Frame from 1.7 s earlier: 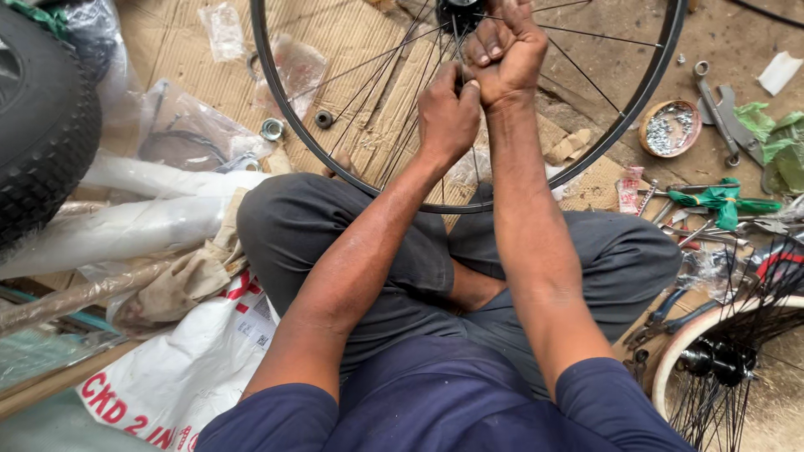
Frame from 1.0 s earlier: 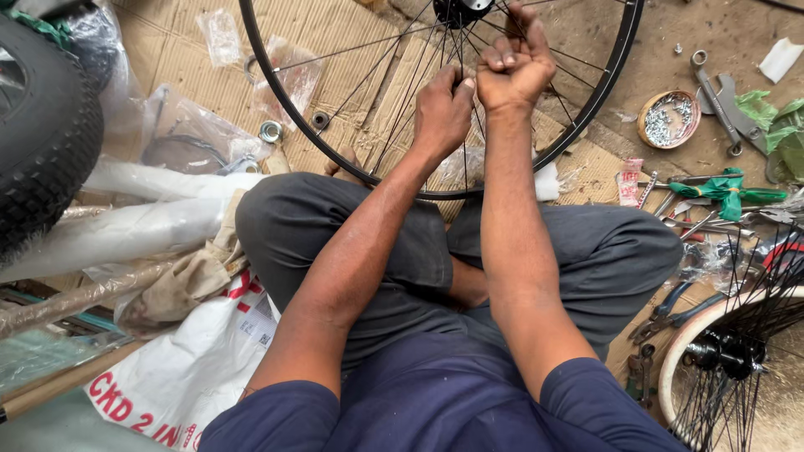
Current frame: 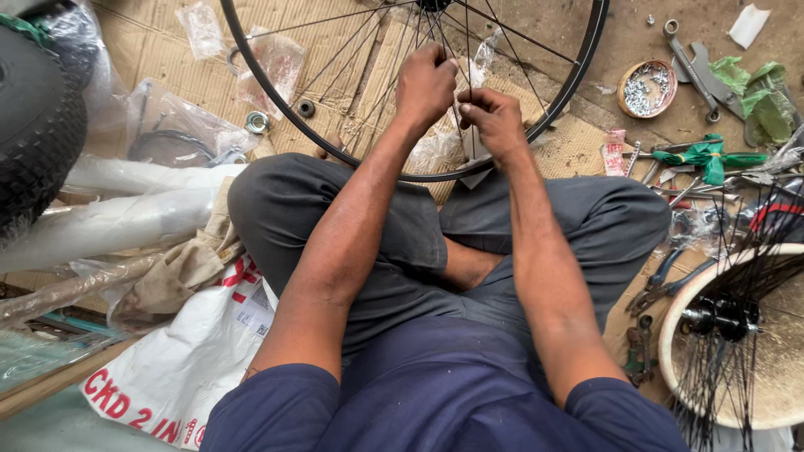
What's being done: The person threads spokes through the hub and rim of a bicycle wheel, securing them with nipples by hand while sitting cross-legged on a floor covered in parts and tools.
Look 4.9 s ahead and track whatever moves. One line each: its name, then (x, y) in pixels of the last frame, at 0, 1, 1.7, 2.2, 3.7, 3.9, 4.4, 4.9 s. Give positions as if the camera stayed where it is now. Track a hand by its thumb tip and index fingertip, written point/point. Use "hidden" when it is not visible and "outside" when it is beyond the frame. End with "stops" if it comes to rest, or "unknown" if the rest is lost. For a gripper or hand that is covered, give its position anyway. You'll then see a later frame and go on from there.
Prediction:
black spoked bicycle wheel: (421, 19) (420, 51) (375, 75) (387, 78) (409, 59) (407, 65) stops
white paper with clear plastic wrapper: (475, 163) (429, 153) (639, 269) hidden hidden hidden hidden hidden
left hand: (452, 59)/(449, 68) (442, 62)/(429, 45) (445, 69)/(451, 77) (441, 52)/(446, 55) (495, 108)/(485, 107) stops
right hand: (462, 105)/(457, 97) (441, 155)/(444, 133) (647, 306)/(643, 300) (692, 278)/(691, 261) (500, 152)/(503, 147) (501, 147)/(508, 147) (492, 144)/(498, 148) (490, 144)/(501, 149)

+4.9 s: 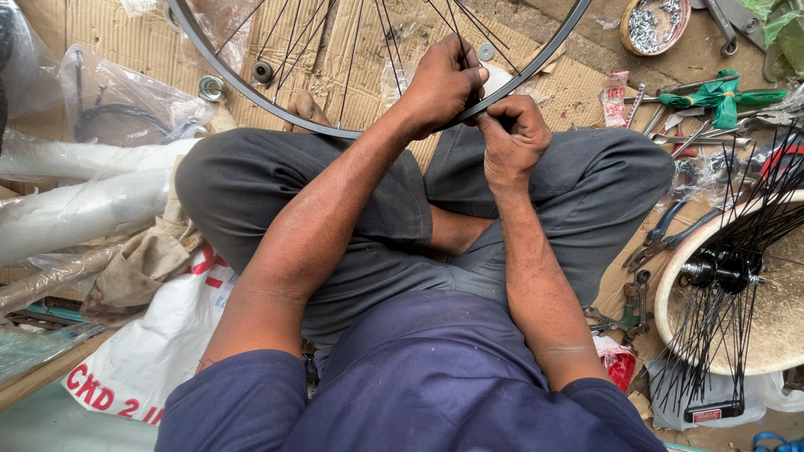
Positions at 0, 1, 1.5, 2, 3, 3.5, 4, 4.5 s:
black spoked bicycle wheel: (374, 25) outside outside outside outside outside outside outside
left hand: (484, 67)/(476, 67) (481, 98)/(466, 99) (483, 91)/(461, 99) (483, 86)/(462, 96) (467, 107)/(451, 110) (475, 105)/(452, 110) (455, 114)/(442, 116) (445, 121)/(434, 119)
right hand: (478, 108)/(490, 115) (478, 116)/(489, 110) (476, 112)/(488, 107) (482, 110)/(492, 104) (645, 24)/(655, 4) (646, 32)/(651, 4) (672, 18)/(675, 4) (759, 59)/(757, 48)

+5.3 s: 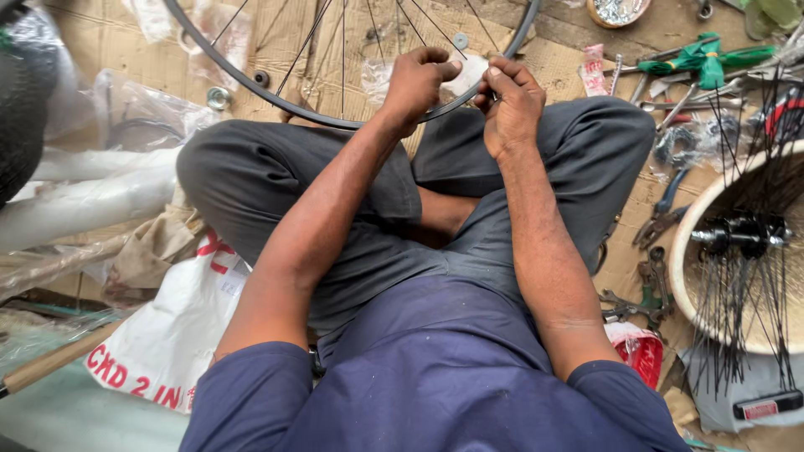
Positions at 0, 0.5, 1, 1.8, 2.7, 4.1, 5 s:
black spoked bicycle wheel: (352, 25) (359, 28) (350, 10) (351, 17) (348, 20) outside outside
left hand: (456, 64)/(447, 66) (437, 74)/(425, 67) (451, 79)/(438, 67) (453, 52)/(442, 45) (449, 50)/(433, 47) (448, 60)/(453, 56) (470, 52)/(456, 71)
right hand: (496, 69)/(495, 62) (496, 76)/(497, 68) (468, 111)/(468, 103) (466, 75)/(471, 75) (458, 79)/(470, 78) (465, 73)/(474, 70) (471, 71)/(475, 72)

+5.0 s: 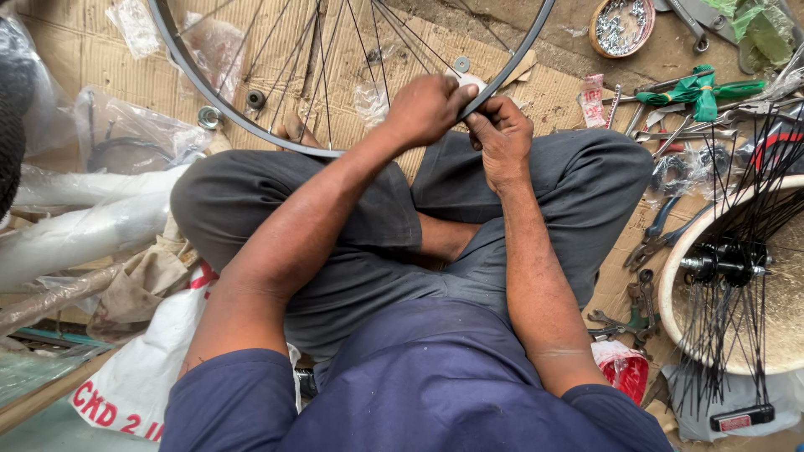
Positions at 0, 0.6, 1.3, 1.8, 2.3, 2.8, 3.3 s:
black spoked bicycle wheel: (352, 28) (352, 18) (352, 18) (355, 20) (355, 15) outside outside
right hand: (470, 113)/(474, 113) (471, 112)/(475, 112) (469, 113)/(474, 114) (469, 115)/(474, 115) (573, 67)/(575, 59) (647, 5)/outside (425, 27)/outside

